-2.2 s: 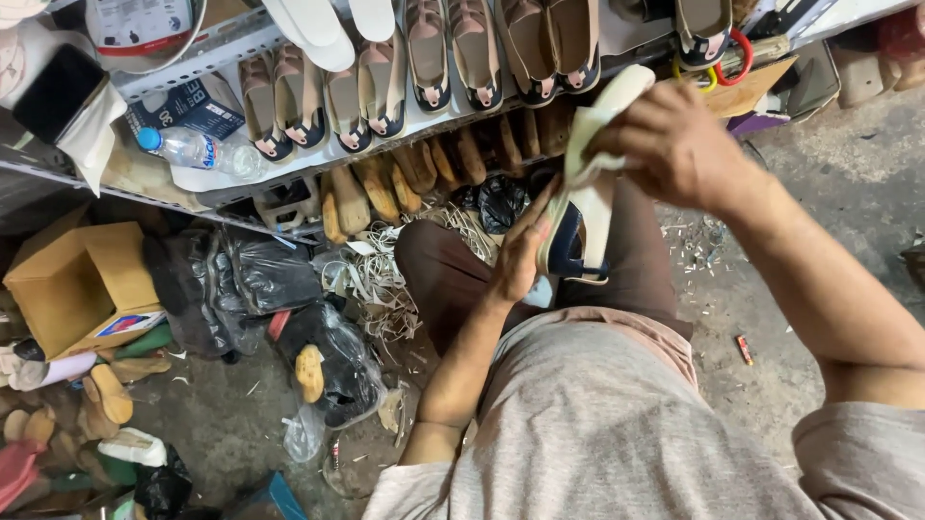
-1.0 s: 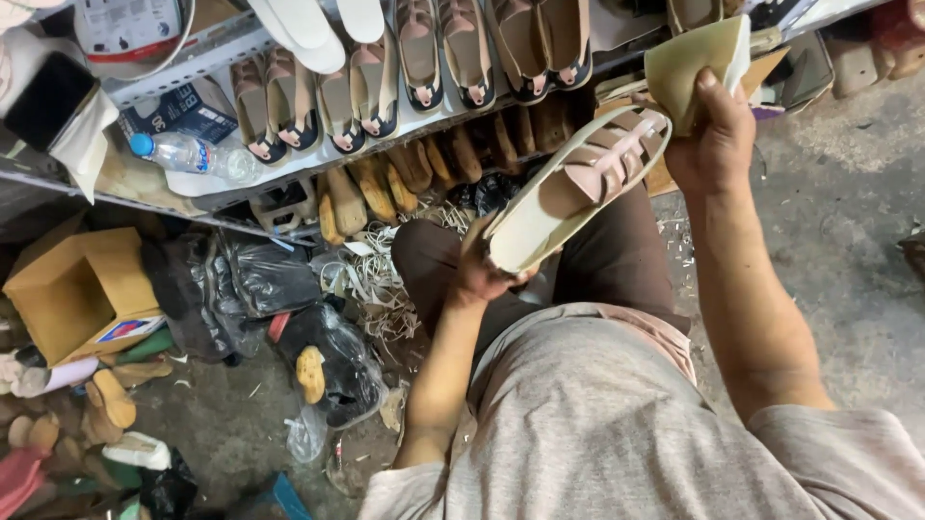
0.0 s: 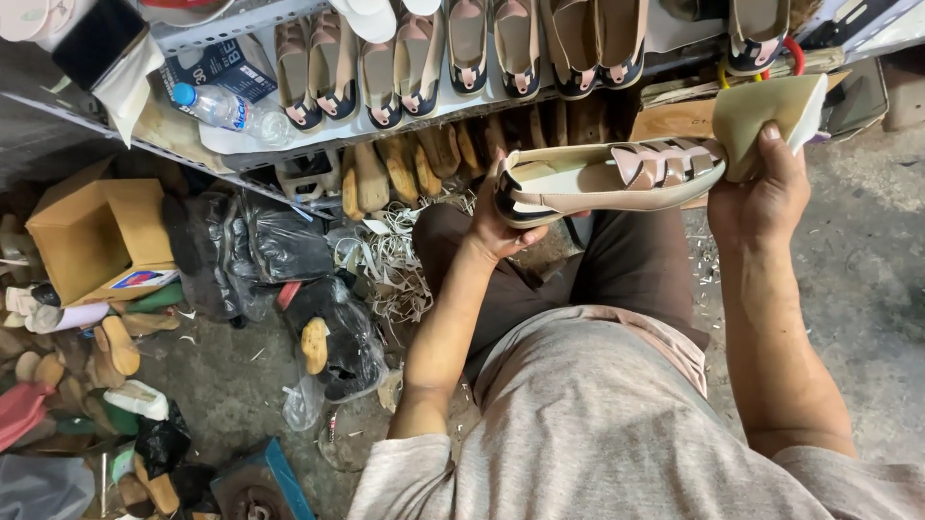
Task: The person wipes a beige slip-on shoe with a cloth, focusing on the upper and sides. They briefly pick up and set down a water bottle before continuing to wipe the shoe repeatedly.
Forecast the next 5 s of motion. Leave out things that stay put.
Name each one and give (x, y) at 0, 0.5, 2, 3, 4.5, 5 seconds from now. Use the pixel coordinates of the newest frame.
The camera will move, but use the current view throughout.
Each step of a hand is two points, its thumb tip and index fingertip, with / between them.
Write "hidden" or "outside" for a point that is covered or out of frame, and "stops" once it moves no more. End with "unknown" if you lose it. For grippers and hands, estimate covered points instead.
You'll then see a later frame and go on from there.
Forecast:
beige slip-on shoe with pink straps and navy heel: (610, 178) (606, 182) (601, 196) (573, 173) (578, 194) (578, 197)
pale yellow wiping cloth: (766, 116) (761, 117) (692, 41) (621, 147) (719, 97) (669, 125)
left hand: (502, 147)/(572, 167) (497, 150)/(572, 170) (544, 211)/(576, 213) (527, 201)/(576, 214) (516, 213)/(555, 217) (524, 219)/(556, 205)
right hand: (763, 134)/(772, 106) (759, 135)/(769, 109) (703, 48)/(695, 30) (632, 171)/(629, 154) (717, 101)/(721, 87) (685, 143)/(672, 125)

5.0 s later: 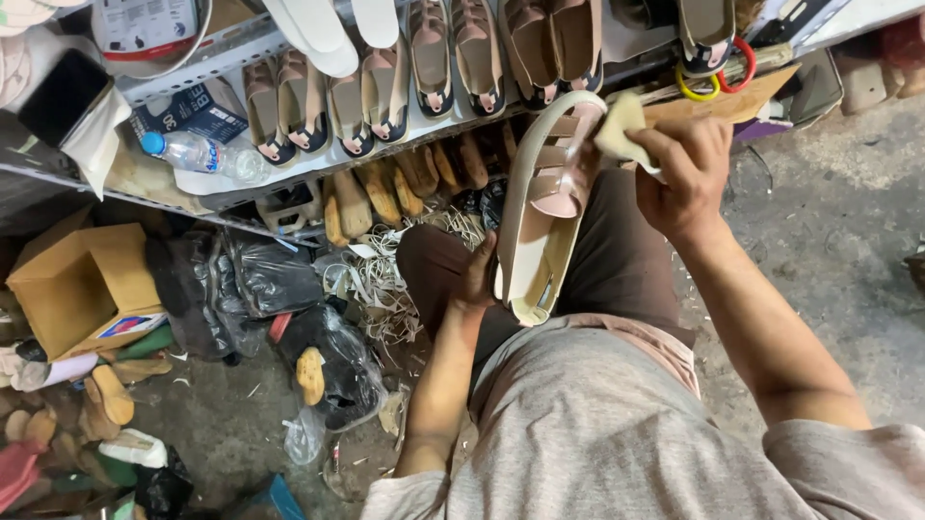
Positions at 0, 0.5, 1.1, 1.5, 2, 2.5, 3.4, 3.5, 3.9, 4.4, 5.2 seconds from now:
beige slip-on shoe with pink straps and navy heel: (549, 207) (547, 205) (555, 205) (567, 211) (564, 213) (562, 210) (555, 205) (556, 207) (528, 193) (526, 185) (520, 167)
pale yellow wiping cloth: (624, 133) (603, 122) (603, 122) (607, 110) (592, 131) (596, 128) (569, 195) (599, 139) (588, 172) (649, 97) (529, 226)
left hand: (499, 232)/(529, 216) (499, 229)/(530, 211) (505, 225)/(540, 220) (514, 229)/(553, 219) (512, 239)/(541, 225) (512, 225)/(544, 210) (504, 225)/(536, 215) (498, 228)/(543, 225) (476, 221)/(509, 211) (473, 224)/(500, 218) (479, 200)/(535, 210)
right hand: (641, 149)/(628, 133) (615, 149)/(604, 119) (612, 144)/(603, 119) (601, 130)/(620, 104) (593, 150)/(592, 120) (608, 143)/(600, 120) (594, 197)/(575, 194) (630, 113)/(608, 128) (601, 181)/(590, 175) (660, 102)/(647, 89) (553, 251)/(533, 219)

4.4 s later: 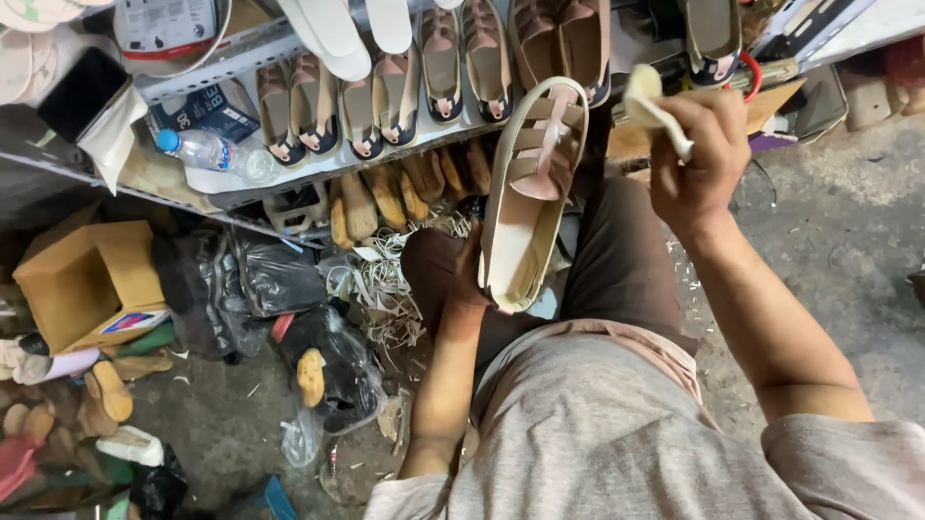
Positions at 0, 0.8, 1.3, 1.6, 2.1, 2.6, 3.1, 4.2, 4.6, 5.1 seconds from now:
beige slip-on shoe with pink straps and navy heel: (532, 195) (526, 177) (541, 160) (544, 159) (540, 154) (534, 158) (538, 169) (530, 156) (515, 166) (506, 160)
pale yellow wiping cloth: (653, 110) (536, 234) (553, 203) (547, 226) (564, 213) (554, 218) (630, 177) (580, 199) (587, 194) (590, 202)
left hand: (480, 233)/(506, 227) (486, 209)/(541, 219) (490, 219)/(547, 198) (496, 198)/(533, 195) (511, 180)/(545, 182) (488, 173)/(542, 165) (499, 184)/(551, 181) (497, 189)/(529, 171) (487, 178)/(505, 159) (493, 190)/(484, 184)
right hand: (664, 115)/(652, 102) (559, 259)/(539, 227) (573, 228)/(555, 196) (563, 239)/(549, 224) (581, 221)/(566, 209) (563, 230)/(555, 206) (621, 189)/(621, 174) (585, 211)/(577, 199) (594, 207)/(593, 191) (599, 220)/(592, 192)

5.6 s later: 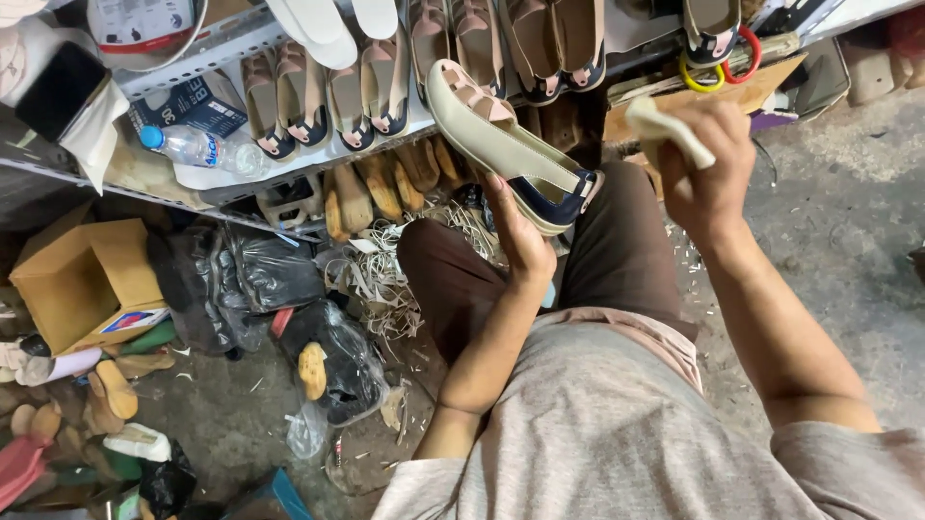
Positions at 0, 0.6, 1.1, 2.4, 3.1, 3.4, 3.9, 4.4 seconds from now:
beige slip-on shoe with pink straps and navy heel: (509, 147) (499, 133) (480, 142) (480, 147) (573, 149) (597, 185) (591, 196) (573, 206)
pale yellow wiping cloth: (665, 130) (580, 217) (590, 202) (576, 235) (566, 233) (614, 114) (601, 138) (666, 96)
left hand: (497, 167)/(479, 152) (501, 174)/(476, 160) (480, 173)/(453, 159) (478, 183)/(453, 168) (542, 208)/(533, 162) (561, 232)/(563, 187) (558, 242)/(561, 195) (522, 233)/(561, 222)
right hand: (666, 136)/(659, 118) (610, 233)/(584, 213) (598, 216)/(595, 194) (595, 262)/(580, 229) (574, 225)/(580, 222) (620, 105)/(618, 90) (594, 149)/(603, 125) (656, 113)/(650, 86)

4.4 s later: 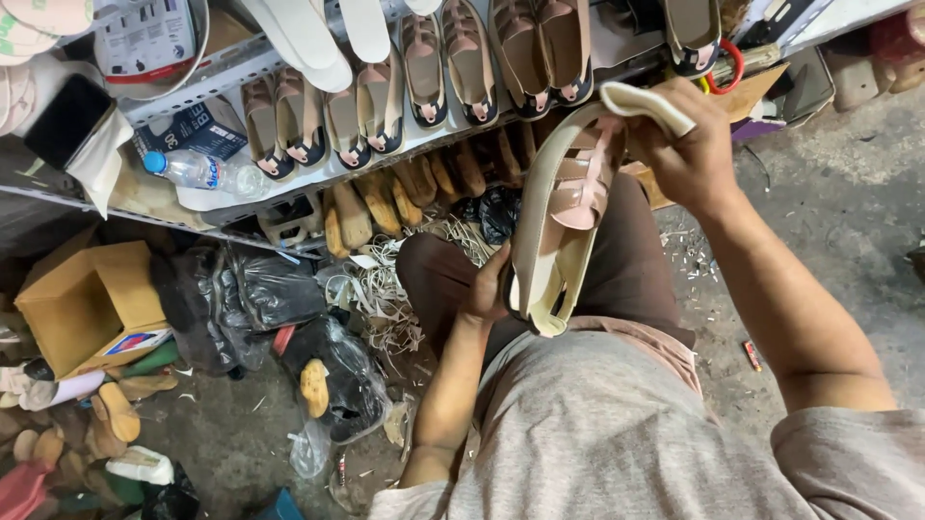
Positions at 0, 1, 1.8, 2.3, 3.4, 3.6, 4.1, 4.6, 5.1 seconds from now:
beige slip-on shoe with pink straps and navy heel: (561, 214) (560, 223) (537, 217) (523, 205) (543, 207) (544, 214) (534, 203) (534, 202) (526, 196)
pale yellow wiping cloth: (643, 105) (644, 105) (595, 133) (582, 135) (565, 157) (566, 156) (594, 133) (581, 152) (605, 144)
left hand: (511, 241)/(550, 230) (504, 245)/(539, 237) (486, 244)/(530, 240) (475, 234)/(507, 227) (495, 234)/(525, 209) (489, 237)/(518, 210) (483, 235)/(521, 217) (485, 235)/(511, 210) (471, 237)/(495, 226)
right hand: (634, 122)/(627, 96) (640, 106)/(646, 93) (593, 146)/(595, 123) (586, 152)/(588, 134) (579, 172)/(566, 154) (567, 180)/(568, 153) (590, 156)/(592, 126) (587, 162)/(588, 150) (613, 153)/(596, 140)

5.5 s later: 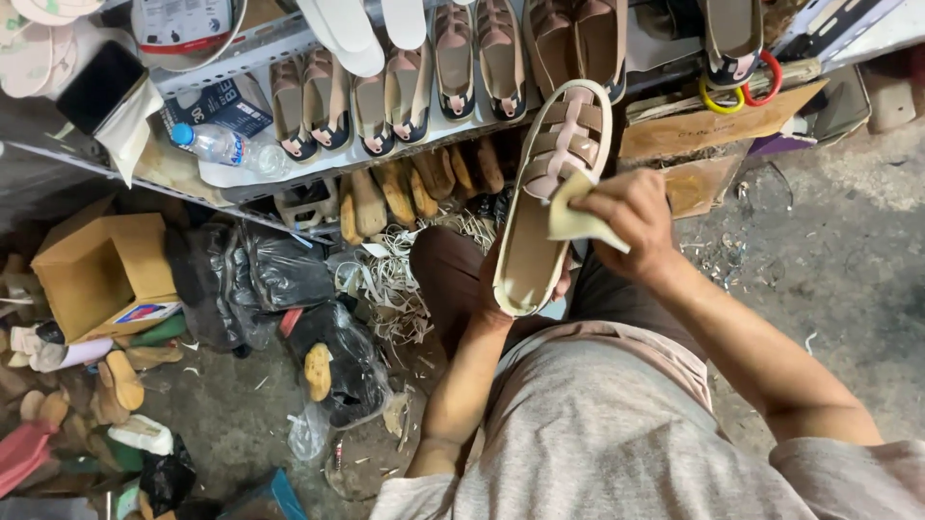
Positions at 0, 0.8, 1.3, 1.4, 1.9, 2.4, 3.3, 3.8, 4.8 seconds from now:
beige slip-on shoe with pink straps and navy heel: (551, 195) (532, 199) (529, 200) (523, 196) (530, 197) (538, 200) (572, 214) (575, 220) (566, 206)
pale yellow wiping cloth: (580, 214) (605, 147) (599, 167) (564, 214) (589, 189) (642, 138) (638, 139) (581, 187) (687, 80)
left hand: (510, 220)/(560, 235) (474, 267)/(538, 243) (466, 256)/(531, 241) (463, 253)/(527, 236) (462, 243)/(521, 228) (484, 238)/(539, 254) (536, 246)/(562, 219) (550, 241)/(569, 209) (505, 249)/(569, 248)
right hand: (594, 215)/(581, 198) (616, 168)/(606, 144) (608, 179)/(596, 163) (572, 221)/(558, 208) (598, 199)/(589, 182) (628, 144)/(624, 132) (641, 154)/(630, 146) (591, 216)/(578, 183) (685, 88)/(690, 68)

